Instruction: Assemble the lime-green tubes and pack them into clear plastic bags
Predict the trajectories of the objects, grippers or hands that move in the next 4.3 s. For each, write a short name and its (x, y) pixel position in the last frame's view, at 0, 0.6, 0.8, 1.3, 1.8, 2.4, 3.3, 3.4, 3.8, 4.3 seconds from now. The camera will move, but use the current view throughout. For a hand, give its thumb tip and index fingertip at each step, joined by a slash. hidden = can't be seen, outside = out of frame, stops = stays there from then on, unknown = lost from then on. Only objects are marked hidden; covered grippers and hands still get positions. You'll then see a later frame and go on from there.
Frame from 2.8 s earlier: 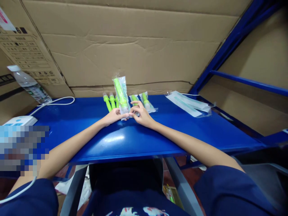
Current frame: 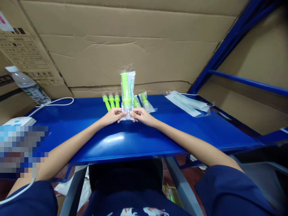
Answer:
bagged lime-green tube: (127, 94) (128, 96) (128, 95) (130, 95) (136, 104) (124, 106) (124, 103) stops
clear plastic bag with label: hidden hidden hidden hidden hidden hidden hidden hidden (178, 98) (166, 95)
left hand: (129, 114)/(125, 118) (128, 111)/(126, 117) (128, 111)/(123, 118) (130, 114)/(121, 119) (125, 112)/(123, 112) (125, 112)/(120, 120) (117, 108)/(119, 106) (117, 107)/(118, 107) (118, 108)/(115, 108) (116, 110)/(112, 112)
right hand: (129, 114)/(133, 119) (129, 112)/(133, 117) (129, 112)/(133, 118) (131, 109)/(135, 120) (127, 114)/(133, 116) (128, 114)/(128, 110) (131, 108)/(130, 106) (141, 98)/(140, 98) (169, 95)/(173, 100) (161, 96)/(159, 95)

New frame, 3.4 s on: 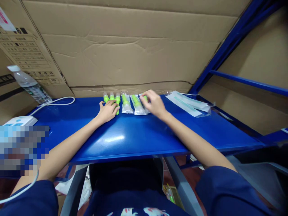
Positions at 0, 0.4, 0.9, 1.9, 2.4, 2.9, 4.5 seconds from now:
lime-green tube: (118, 102) (117, 102) (116, 104) (134, 104) (130, 104) (142, 91) (143, 99)
clear plastic bag with label: hidden (178, 98) (166, 95) (135, 100) (139, 98) (134, 100) (108, 108)
left hand: (118, 107)/(119, 107) (118, 108)/(116, 107) (116, 110)/(113, 112) (128, 112)/(125, 110) (121, 103)/(123, 100) (118, 100)/(122, 106) (127, 110)/(125, 98)
right hand: (142, 98)/(141, 98) (170, 95)/(173, 100) (161, 96)/(160, 95) (144, 101)/(139, 90) (139, 107)/(135, 99) (147, 98)/(147, 90) (152, 101)/(147, 96)

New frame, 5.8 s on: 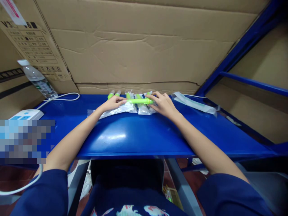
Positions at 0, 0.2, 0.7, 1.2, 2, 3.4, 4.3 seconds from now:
lime-green tube: (140, 101) (137, 104) (133, 108) (130, 104) (127, 106) (116, 112) (114, 112)
clear plastic bag with label: (113, 110) (113, 110) (115, 116) (113, 114) (119, 113) (117, 113) (115, 113)
left hand: (127, 101)/(127, 102) (130, 102)/(132, 100) (134, 107)/(129, 109) (130, 108)/(126, 107) (134, 109)/(132, 106) (135, 104)/(132, 105) (131, 98)/(129, 99)
right hand: (149, 104)/(145, 96) (141, 107)/(143, 99) (143, 107)/(139, 100) (144, 102)/(144, 96) (139, 106)/(142, 105) (138, 108)/(138, 100) (139, 104)/(141, 93)

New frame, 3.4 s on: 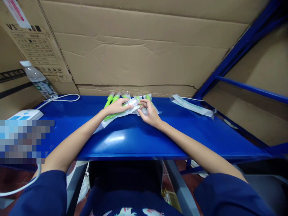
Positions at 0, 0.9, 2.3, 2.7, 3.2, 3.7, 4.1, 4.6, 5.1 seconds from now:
lime-green tube: (116, 113) (114, 113) (134, 121) (136, 122) (138, 122) (142, 121) (145, 114) (136, 85) (134, 84)
clear plastic bag with label: (117, 114) (115, 114) (137, 121) (139, 122) (141, 122) (144, 121) (146, 116) (138, 84) (136, 83)
left hand: (135, 106)/(132, 107) (131, 100)/(129, 101) (135, 99)/(134, 99) (132, 98)/(132, 99) (134, 104)/(137, 100) (132, 120)/(136, 107) (133, 113)/(133, 109) (131, 100)/(128, 99) (130, 100)/(128, 100)
right hand: (138, 110)/(137, 102) (139, 105)/(141, 95) (132, 111)/(130, 118) (132, 110)/(131, 118) (133, 109)/(133, 119) (134, 107)/(133, 118) (139, 101)/(135, 118) (145, 97)/(136, 112) (143, 99)/(136, 113)

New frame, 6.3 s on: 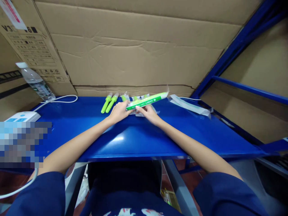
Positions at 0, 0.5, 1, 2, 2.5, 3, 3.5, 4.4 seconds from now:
lime-green tube: (146, 100) (151, 100) (152, 102) (139, 100) (137, 94) (140, 91) (137, 95) (120, 103)
clear plastic bag with label: (147, 101) (151, 101) (150, 102) (138, 99) (136, 94) (138, 92) (136, 96) (120, 104)
left hand: (135, 110)/(131, 106) (139, 111)/(135, 99) (142, 110)/(140, 112) (139, 108)/(133, 114) (138, 106)/(134, 112) (137, 102)/(131, 113) (135, 104)/(129, 113) (123, 105)/(117, 101)
right hand: (134, 108)/(134, 104) (143, 99)/(145, 97) (146, 99)/(146, 97) (138, 105)/(138, 101) (133, 114)/(134, 99) (133, 114)/(137, 98) (132, 115)/(137, 99) (135, 110)/(134, 100)

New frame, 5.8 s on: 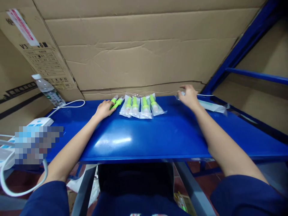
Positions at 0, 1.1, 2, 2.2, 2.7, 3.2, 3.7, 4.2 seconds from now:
lime-green tube: (117, 104) (113, 109) (136, 105) (135, 107) (136, 107) (143, 102) (149, 104) (151, 102)
clear plastic bag with label: (191, 100) (154, 89) (136, 112) (136, 112) (136, 112) (136, 112) (136, 112) (130, 110)
left hand: (115, 108)/(114, 106) (115, 112)/(110, 114) (130, 112)/(127, 109) (128, 111)/(126, 107) (125, 109)/(126, 104) (126, 105)/(122, 102) (128, 115)/(123, 119) (123, 110)/(119, 112)
right hand: (178, 91)/(178, 87) (156, 96)/(153, 91) (147, 103)/(145, 89) (149, 102)/(147, 89) (149, 106)/(146, 101) (146, 107)/(148, 98) (151, 108)/(149, 100) (153, 107)/(151, 100)

